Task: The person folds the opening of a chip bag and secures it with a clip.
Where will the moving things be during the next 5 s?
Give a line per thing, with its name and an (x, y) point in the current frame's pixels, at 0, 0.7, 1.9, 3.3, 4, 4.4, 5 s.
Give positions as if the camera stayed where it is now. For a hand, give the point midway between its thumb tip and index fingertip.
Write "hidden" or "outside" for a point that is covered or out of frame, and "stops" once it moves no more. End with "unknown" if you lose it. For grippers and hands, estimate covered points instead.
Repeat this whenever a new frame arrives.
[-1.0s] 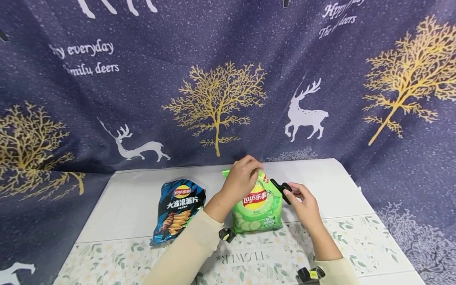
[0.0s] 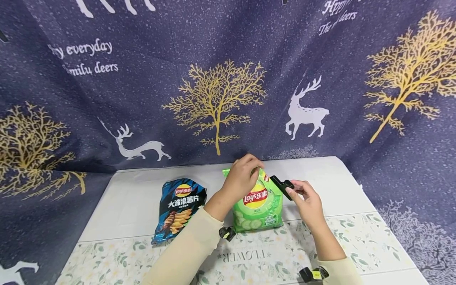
black bag clip: (282, 187) (281, 186) (279, 184) (275, 184) (274, 183) stops
right hand: (288, 186) (287, 186) (286, 183) (282, 181) (280, 180) stops

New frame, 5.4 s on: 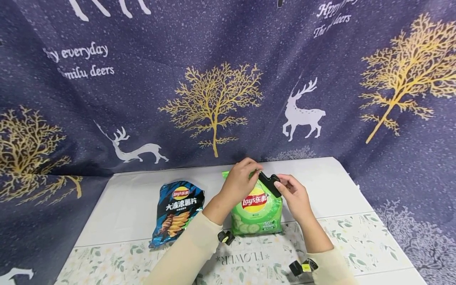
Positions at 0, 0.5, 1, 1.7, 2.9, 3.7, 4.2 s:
left hand: (261, 171) (260, 170) (260, 171) (260, 171) (250, 167) (246, 167) (237, 162)

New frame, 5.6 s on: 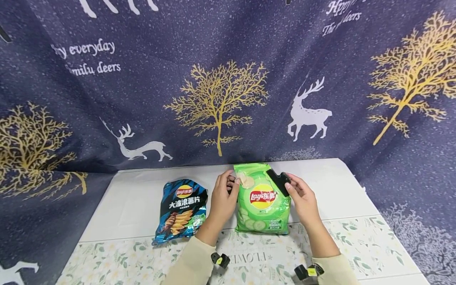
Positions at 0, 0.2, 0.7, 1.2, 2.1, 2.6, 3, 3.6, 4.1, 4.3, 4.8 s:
left hand: (235, 175) (237, 177) (242, 184) (243, 186) (243, 190) (243, 190) (243, 191) (245, 192) (246, 194) stops

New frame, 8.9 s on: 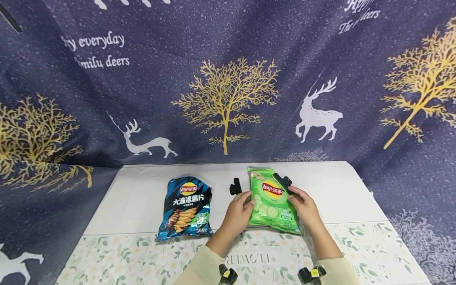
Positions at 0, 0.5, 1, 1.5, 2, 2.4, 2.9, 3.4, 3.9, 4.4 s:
left hand: (252, 196) (252, 194) (248, 190) (244, 186) (240, 183) (236, 184) (231, 183) (228, 183) (223, 184) (218, 184)
right hand: (289, 192) (290, 191) (293, 187) (292, 185) (287, 184) (284, 183) (278, 183) (271, 185) (267, 186) (263, 186)

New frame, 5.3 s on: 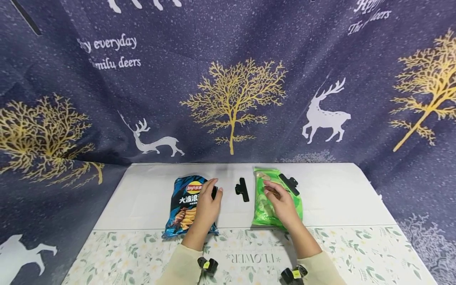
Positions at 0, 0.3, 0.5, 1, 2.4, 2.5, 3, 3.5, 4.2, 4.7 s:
left hand: (218, 183) (217, 184) (216, 184) (212, 184) (202, 186) (201, 186) (196, 186) (191, 185) (182, 186) (176, 186)
right hand: (264, 187) (263, 187) (262, 187) (258, 187) (248, 189) (248, 189) (244, 190) (239, 192) (233, 194) (230, 196)

